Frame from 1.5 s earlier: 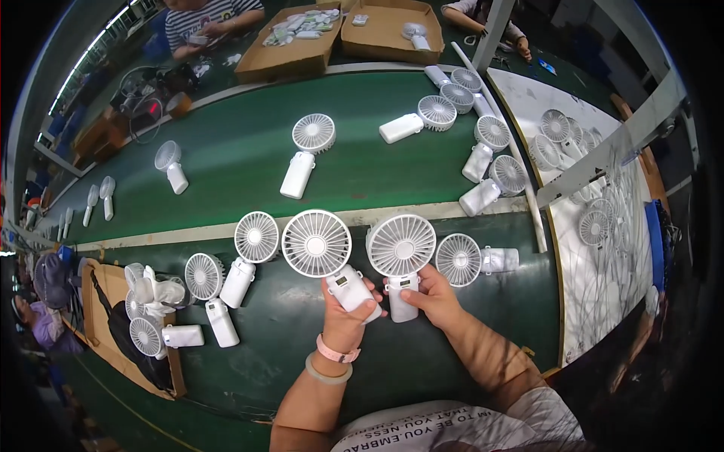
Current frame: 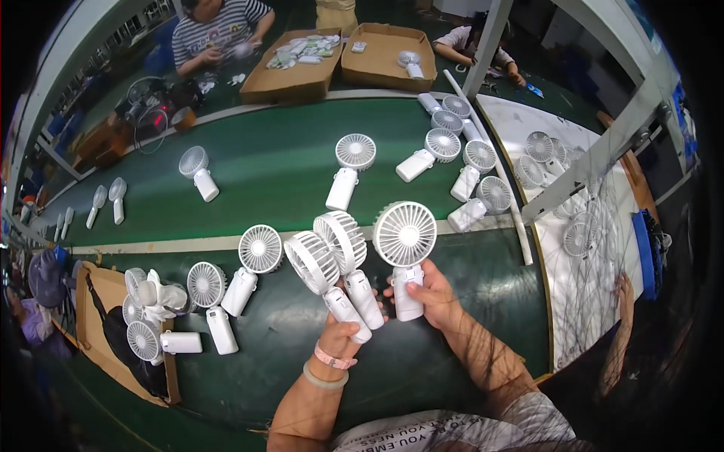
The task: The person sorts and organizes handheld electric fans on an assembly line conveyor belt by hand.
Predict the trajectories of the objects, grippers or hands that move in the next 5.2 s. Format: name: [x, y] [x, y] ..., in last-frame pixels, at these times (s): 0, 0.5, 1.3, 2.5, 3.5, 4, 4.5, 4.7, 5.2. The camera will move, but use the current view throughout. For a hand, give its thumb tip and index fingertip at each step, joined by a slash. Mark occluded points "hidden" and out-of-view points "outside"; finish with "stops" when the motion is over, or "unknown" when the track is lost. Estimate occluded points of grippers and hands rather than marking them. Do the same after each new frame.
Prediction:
white handheld fan: [325, 279] [327, 281] [332, 283] [386, 254] [565, 276] [572, 238] [575, 216] [575, 216] hidden
white handheld fan: [350, 260] [354, 261] [360, 262] [414, 255] [577, 273] [583, 236] [585, 211] [585, 213] hidden
white handheld fan: [406, 252] [403, 256] [405, 253] [443, 263] [588, 270] [592, 235] [595, 208] [595, 208] hidden
white handheld fan: [484, 202] [484, 202] [484, 202] [484, 202] [484, 202] [480, 196] [407, 250] [367, 268] [360, 264]
white handheld fan: [433, 151] [433, 151] [433, 151] [433, 151] [433, 151] [433, 151] [433, 151] [433, 151] [454, 156]
left hand: [360, 328]/[354, 279] [363, 330]/[356, 283] [368, 328]/[366, 288] [394, 329]/[380, 292] [449, 291]/[448, 259] [459, 237]/[454, 218] [408, 305]/[405, 269] [396, 302]/[380, 271] [382, 294]/[375, 268]
right hand: [405, 289]/[402, 262] [403, 288]/[400, 265] [400, 289]/[404, 264] [454, 284]/[398, 268] [553, 310]/[577, 287] [560, 267]/[582, 253] [566, 238]/[585, 226] [529, 275]/[539, 260] [446, 207]/[451, 187]

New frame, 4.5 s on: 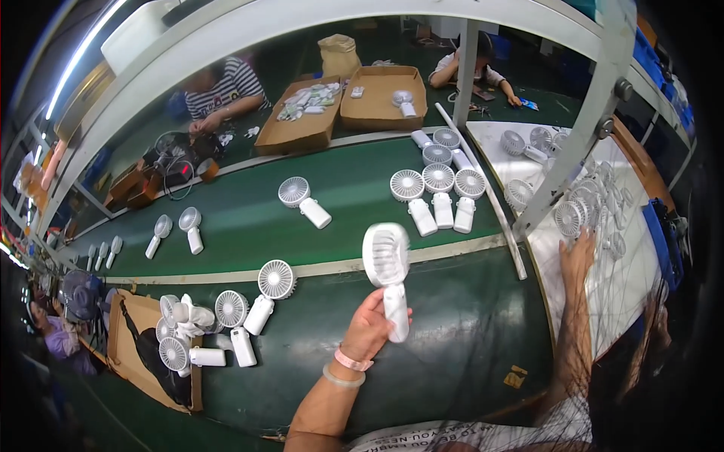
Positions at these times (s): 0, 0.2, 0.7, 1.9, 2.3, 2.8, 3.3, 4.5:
white handheld fan: [389, 272] [364, 291] [359, 288] [352, 286] [354, 288] [347, 297] [347, 295] [336, 286]
white handheld fan: [440, 190] [440, 190] [446, 186] [412, 263] [414, 263] [411, 268] [411, 268] [363, 277]
white handheld fan: [302, 200] [302, 200] [302, 200] [302, 200] [302, 200] [302, 200] [302, 200] [366, 205]
left hand: [398, 320]/[397, 290] [394, 320]/[380, 294] [381, 314]/[375, 292] [377, 310]/[368, 292] [387, 328]/[374, 303] [387, 333]/[379, 316] [383, 332]/[379, 312] [367, 322]/[371, 291]
right hand: [567, 246]/[584, 230] [528, 288]/[536, 272] [440, 234]/[443, 215] [420, 281]/[405, 279] [412, 286]/[409, 272] [408, 292]/[406, 276] [408, 291]/[406, 275] [412, 218]/[398, 220]

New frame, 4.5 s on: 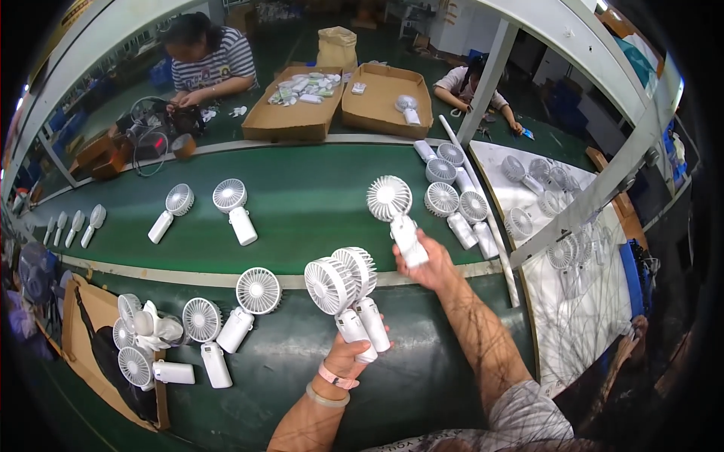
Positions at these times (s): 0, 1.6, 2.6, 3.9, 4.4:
white handheld fan: [340, 303] [367, 280] [508, 295] hidden hidden
white handheld fan: [363, 292] [386, 299] [520, 300] hidden hidden
white handheld fan: [396, 215] [388, 333] [568, 325] hidden hidden
white handheld fan: [251, 304] [251, 304] [357, 306] [370, 275] [372, 274]
white handheld fan: [448, 210] [448, 210] [448, 210] [439, 215] [437, 236]
left hand: [371, 344]/[372, 308] [417, 349]/[406, 319] [324, 332]/[357, 323] [385, 302]/[378, 277] [383, 303]/[374, 276]
right hand: [423, 231]/[404, 231] [397, 348]/[384, 308] [520, 344]/[514, 313] [442, 254]/[424, 234] [443, 280]/[412, 254]

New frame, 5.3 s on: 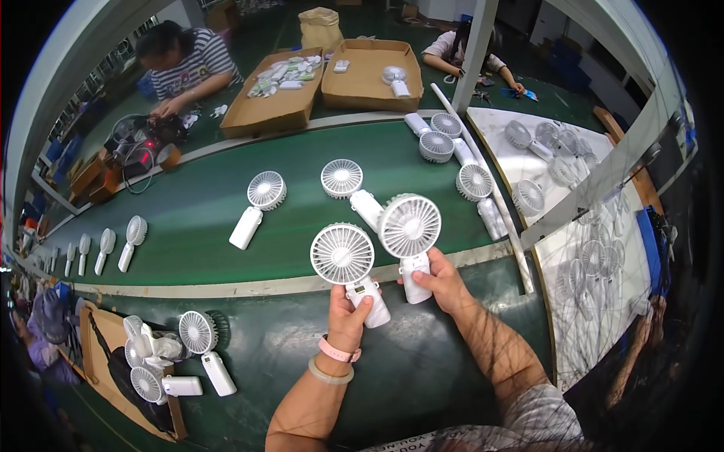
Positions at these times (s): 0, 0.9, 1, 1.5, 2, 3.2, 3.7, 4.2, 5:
white handheld fan: [350, 269] [343, 268] [340, 270] [338, 271] [336, 270] [326, 280] stops
white handheld fan: [411, 241] [403, 238] [399, 234] [368, 84] [379, 63] stops
white handheld fan: [351, 189] [351, 189] [351, 189] [386, 181] [400, 236] [398, 246] [403, 242] [355, 260] [355, 255]
white handheld fan: [259, 205] [259, 205] [259, 205] [259, 205] [259, 205] [259, 205] [259, 205] [374, 185] [402, 223]
left hand: [371, 298]/[357, 273] [384, 309]/[372, 285] [383, 306]/[371, 283] [382, 307]/[368, 289] [382, 308]/[368, 290] [380, 312]/[366, 296] [377, 310]/[369, 277] [351, 325]/[361, 279] [361, 319]/[358, 275]
right hand: [411, 276]/[408, 250] [406, 272]/[399, 252] [400, 260]/[393, 243] [392, 204]/[404, 177] [438, 254]/[402, 262] [403, 279]/[401, 250] [400, 277]/[402, 253] [367, 230]/[363, 212] [401, 257]/[402, 230]

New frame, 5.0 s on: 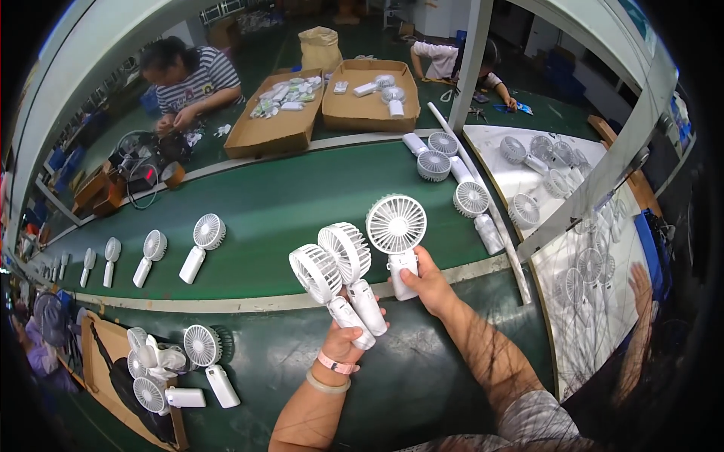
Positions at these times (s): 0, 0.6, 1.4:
white handheld fan: [398, 240] [373, 96] [379, 94]
white handheld fan: [429, 160] [429, 160] [390, 195]
right hand: [399, 272]/[400, 246] [375, 160]/[382, 141] [385, 233]/[384, 198]

